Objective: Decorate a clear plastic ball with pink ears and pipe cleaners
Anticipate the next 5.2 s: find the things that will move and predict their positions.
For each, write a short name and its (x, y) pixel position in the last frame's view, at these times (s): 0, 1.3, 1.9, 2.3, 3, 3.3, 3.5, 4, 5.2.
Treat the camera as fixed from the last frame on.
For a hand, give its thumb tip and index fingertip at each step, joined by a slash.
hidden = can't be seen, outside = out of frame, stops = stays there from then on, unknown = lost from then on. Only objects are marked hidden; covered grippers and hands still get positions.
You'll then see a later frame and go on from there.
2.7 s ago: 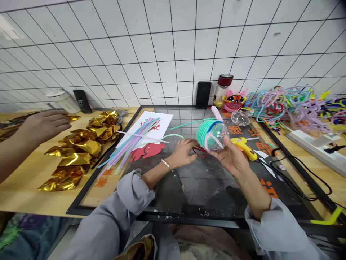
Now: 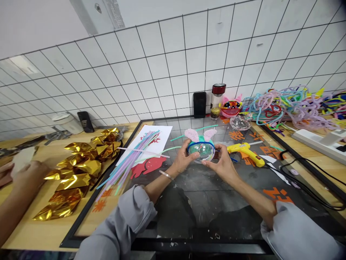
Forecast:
bunch of pastel pipe cleaners: (130, 158) (130, 158) (130, 158) (130, 158) (130, 158) (130, 158) (130, 158) (130, 158) (126, 164)
left hand: (199, 153)/(195, 139) (201, 159)/(191, 135) (181, 149)/(181, 150) (197, 173)/(196, 180) (208, 181)/(205, 182) outside outside outside/(237, 249) (151, 136)/(154, 134)
right hand: (201, 161)/(213, 148) (215, 151)/(221, 142) (216, 158)/(214, 165) (205, 168)/(205, 173) (204, 168)/(209, 177) (199, 174)/(202, 179) (200, 173)/(202, 179) (201, 173)/(201, 177) (208, 173)/(199, 174)

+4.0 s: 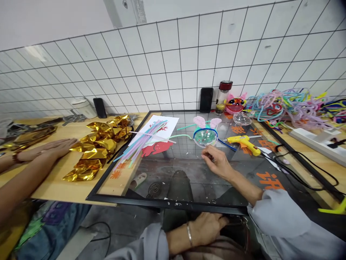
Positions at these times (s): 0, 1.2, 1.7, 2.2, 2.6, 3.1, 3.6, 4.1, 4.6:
bunch of pastel pipe cleaners: (142, 142) (137, 145) (138, 144) (145, 142) (143, 143) (142, 146) (164, 149) (158, 154) (154, 152)
left hand: (224, 231)/(229, 223) (160, 124)/(163, 122) (162, 125)/(163, 126) (175, 134)/(175, 134) (172, 128)/(173, 128) (167, 129)/(168, 126) (176, 132)/(170, 120) (169, 143)/(174, 136) (169, 140)/(176, 134)
right hand: (204, 154)/(204, 158) (210, 155)/(202, 155) (207, 157)/(199, 158) (201, 160)/(200, 163) (201, 160)/(199, 163) (200, 160)/(199, 164) (199, 158)/(198, 160) (187, 159)/(187, 164) (192, 161)/(192, 164)

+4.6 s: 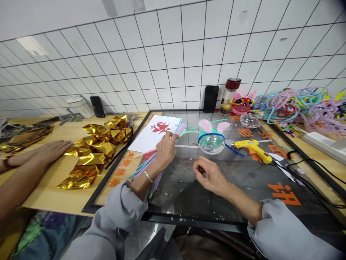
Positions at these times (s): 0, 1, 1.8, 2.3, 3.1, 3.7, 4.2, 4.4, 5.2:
bunch of pastel pipe cleaners: (155, 159) (156, 157) (152, 157) (156, 152) stops
pale pink pipe cleaner: (183, 146) (180, 145) (190, 145) (200, 142) (209, 145) (209, 139) (208, 142) stops
left hand: (171, 145)/(178, 138) (171, 142)/(178, 134) (173, 141)/(173, 132) (188, 145)/(188, 140) (202, 152)/(204, 152) (200, 141)/(200, 143) stops
right hand: (197, 170)/(196, 174) (190, 151)/(186, 144) (212, 150)/(210, 152) (218, 147)/(215, 148) (209, 152)/(213, 153) (219, 146)/(220, 138) (213, 146)/(209, 140) stops

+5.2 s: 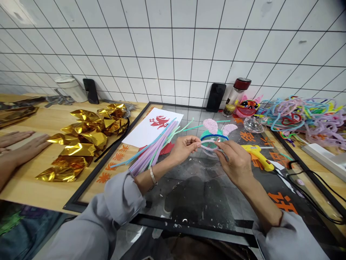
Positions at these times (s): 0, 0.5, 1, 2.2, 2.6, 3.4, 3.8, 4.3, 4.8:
right hand: (216, 150)/(213, 144) (217, 149)/(214, 144) (217, 149)/(213, 144) (217, 150)/(214, 144) (216, 151)/(213, 145) (217, 153)/(212, 146) (217, 154)/(211, 150) stops

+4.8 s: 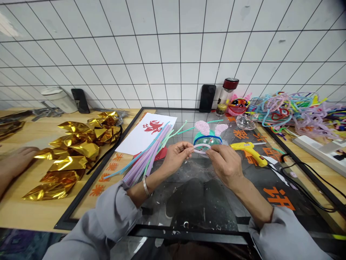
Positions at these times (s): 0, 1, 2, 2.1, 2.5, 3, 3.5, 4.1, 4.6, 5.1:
pale pink pipe cleaner: (201, 147) (204, 149) (207, 146) (209, 143) (208, 137) (210, 139) (211, 138) (211, 139) (210, 141) (207, 145)
left hand: (195, 148)/(193, 150) (196, 152)/(194, 153) (200, 148)/(199, 149) (201, 146)/(199, 147) (199, 137)/(198, 137) (202, 138)/(202, 141) (200, 138)/(201, 142) (201, 138)/(201, 142) (200, 140)/(200, 144) (200, 145)/(199, 149)
right hand: (211, 153)/(204, 153) (213, 152)/(211, 154) (218, 148)/(215, 150) (219, 146)/(216, 149) (221, 141)/(216, 143) (223, 140)/(221, 143) (222, 140)/(221, 143) (221, 140)/(220, 143) (220, 145)/(218, 147) (217, 149)/(215, 152)

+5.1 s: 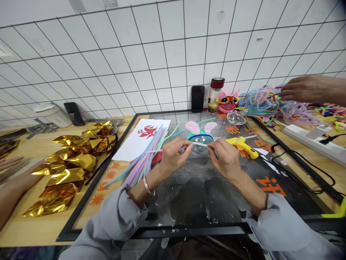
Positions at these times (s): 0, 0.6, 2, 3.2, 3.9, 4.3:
pale pink pipe cleaner: (198, 144) (198, 149) (192, 164) (189, 173) (193, 172) (194, 173)
left hand: (191, 144)/(191, 148) (195, 151)/(195, 154) (198, 152)/(197, 153) stops
right hand: (208, 146)/(207, 149) (208, 154)/(209, 158) (206, 154)/(205, 159) (205, 154)/(204, 159) (202, 154)/(203, 163) (202, 155)/(202, 163)

